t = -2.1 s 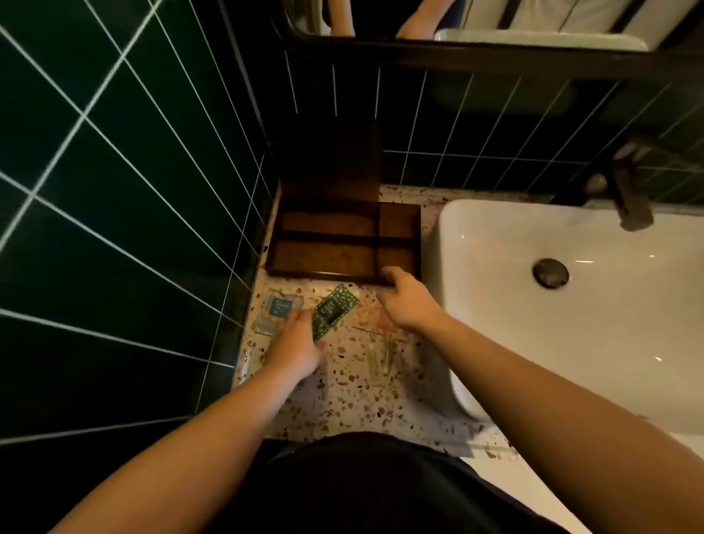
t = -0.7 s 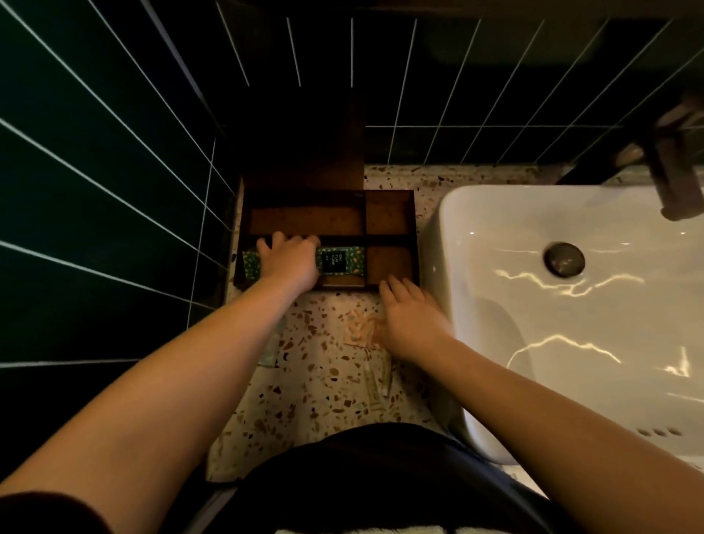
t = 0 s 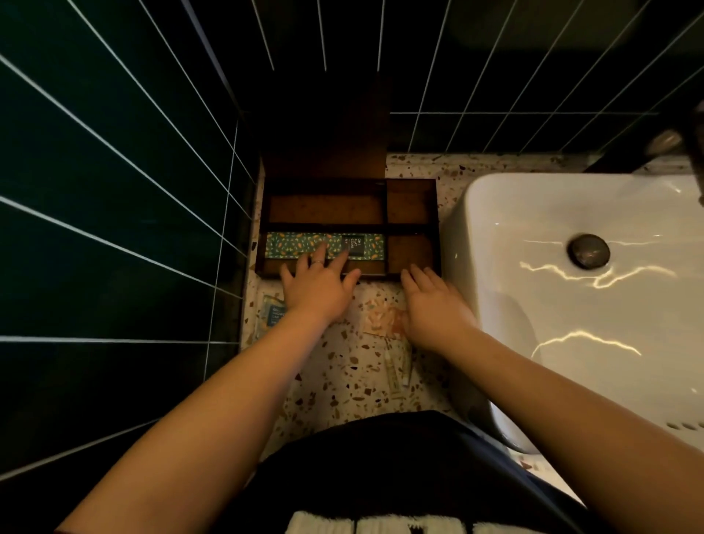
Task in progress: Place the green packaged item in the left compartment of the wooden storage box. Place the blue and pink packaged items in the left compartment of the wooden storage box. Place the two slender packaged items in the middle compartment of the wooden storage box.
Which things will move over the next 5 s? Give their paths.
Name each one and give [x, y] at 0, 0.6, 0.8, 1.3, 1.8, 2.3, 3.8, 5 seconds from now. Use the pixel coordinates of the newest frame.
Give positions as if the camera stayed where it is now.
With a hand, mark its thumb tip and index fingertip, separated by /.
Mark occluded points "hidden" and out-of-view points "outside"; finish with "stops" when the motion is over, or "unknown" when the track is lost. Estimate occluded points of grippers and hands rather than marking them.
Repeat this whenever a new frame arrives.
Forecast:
blue square packet: [273, 317] [273, 317] [281, 320] [286, 323] [291, 298] [288, 237] [285, 245] [284, 248]
pink patterned packet: [385, 322] [385, 322] [383, 322] [378, 324] [373, 300] [337, 236] [335, 259] [322, 255]
slender pale sachet: [406, 366] [406, 366] [406, 366] [406, 366] [406, 366] [406, 366] [406, 366] [394, 355]
left hand: [358, 267]/[345, 248] [293, 310]/[278, 291] [296, 324]/[266, 295] [301, 329]/[269, 292] [291, 296]/[285, 281] [283, 234]/[290, 207] [302, 251]/[299, 235] [372, 370]/[371, 358]
right hand: [397, 307]/[404, 265] [376, 310]/[372, 275] [375, 329]/[366, 295] [381, 328]/[382, 293] [376, 284]/[369, 283] [344, 222]/[337, 214] [358, 273]/[343, 253] [397, 360]/[398, 343]

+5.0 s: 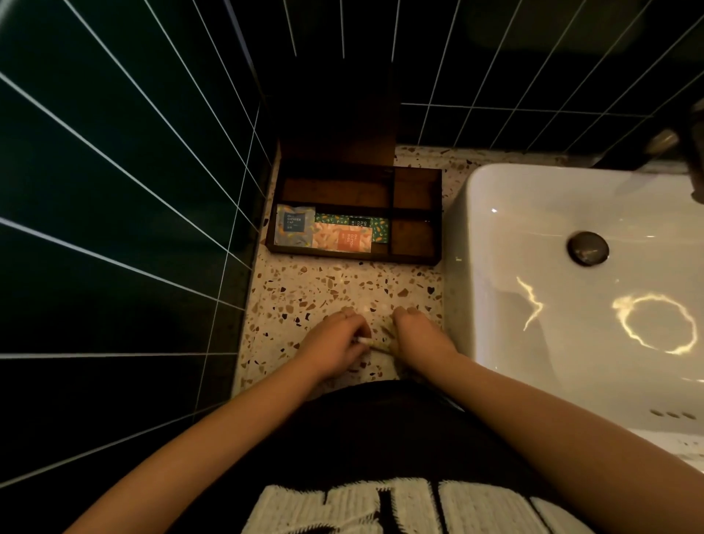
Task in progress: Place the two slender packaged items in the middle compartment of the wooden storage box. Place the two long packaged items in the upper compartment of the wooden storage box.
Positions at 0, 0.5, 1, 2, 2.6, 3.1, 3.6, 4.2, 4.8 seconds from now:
slender pale sachet: [376, 345] [359, 273] [370, 227] [373, 235] stops
slender pale sachet: [391, 333] [395, 256] [388, 218] [384, 235] stops
left hand: [369, 345]/[368, 334] [359, 267]/[361, 260] [368, 215]/[373, 211] [364, 230]/[363, 227] [440, 265]/[446, 263] [654, 278]/[658, 274] outside outside outside
right hand: [393, 337]/[395, 322] [394, 239]/[389, 243] [388, 193]/[389, 200] [395, 221]/[395, 214] [507, 279]/[500, 271] outside outside outside outside

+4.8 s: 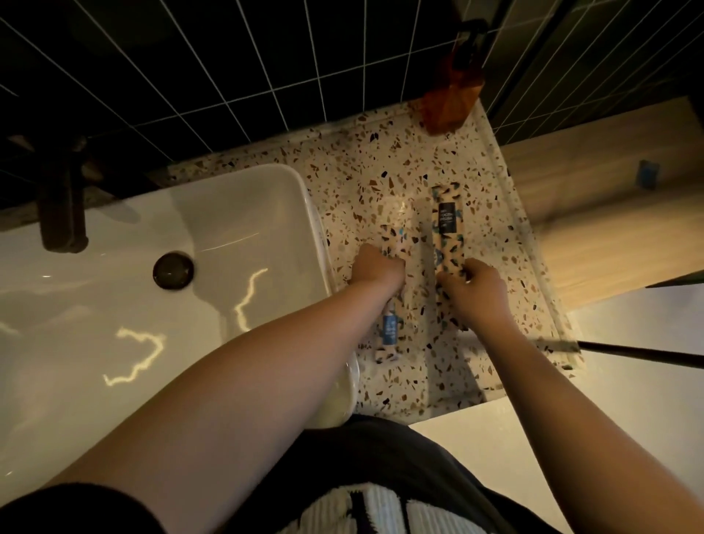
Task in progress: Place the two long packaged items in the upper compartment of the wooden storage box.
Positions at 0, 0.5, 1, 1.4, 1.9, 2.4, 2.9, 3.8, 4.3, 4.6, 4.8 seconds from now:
long patterned package with blue label: [392, 292] [291, 298] outside outside outside outside outside outside stops
long patterned toothbrush package with dark label: [450, 255] [362, 253] outside outside outside outside outside outside outside stops
left hand: [393, 256]/[377, 252] [292, 242]/[302, 248] outside outside outside outside outside outside outside stops
right hand: [443, 273]/[450, 282] [349, 280]/[359, 280] [2, 371]/[5, 367] outside outside outside outside outside outside outside outside

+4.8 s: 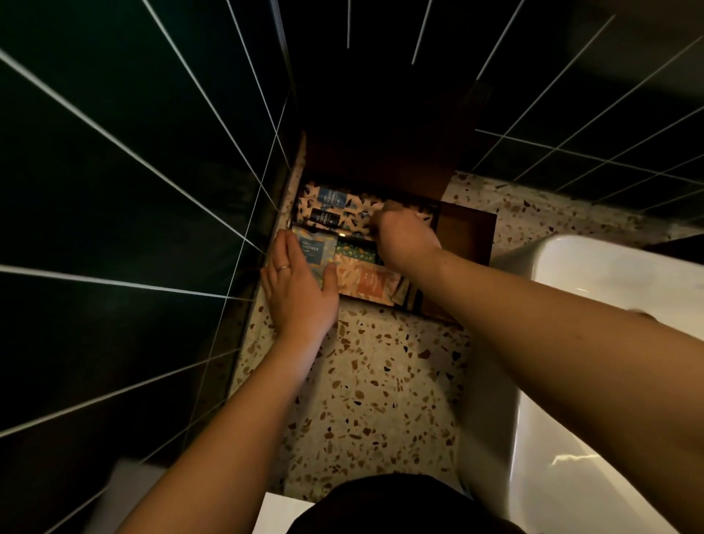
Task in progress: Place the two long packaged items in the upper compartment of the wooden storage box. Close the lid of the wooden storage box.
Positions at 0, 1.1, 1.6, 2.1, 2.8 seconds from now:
dark wooden box lid: [383, 133] [387, 134] [376, 153] [364, 231] [360, 243]
left hand: [330, 263]/[286, 232] [351, 147]/[309, 125] [291, 138]/[304, 137] [286, 228]/[291, 212] [316, 276]/[296, 240]
right hand: [393, 235]/[379, 224] [435, 186]/[464, 149] [474, 186]/[462, 180] [436, 269]/[436, 263] [424, 287]/[421, 293]

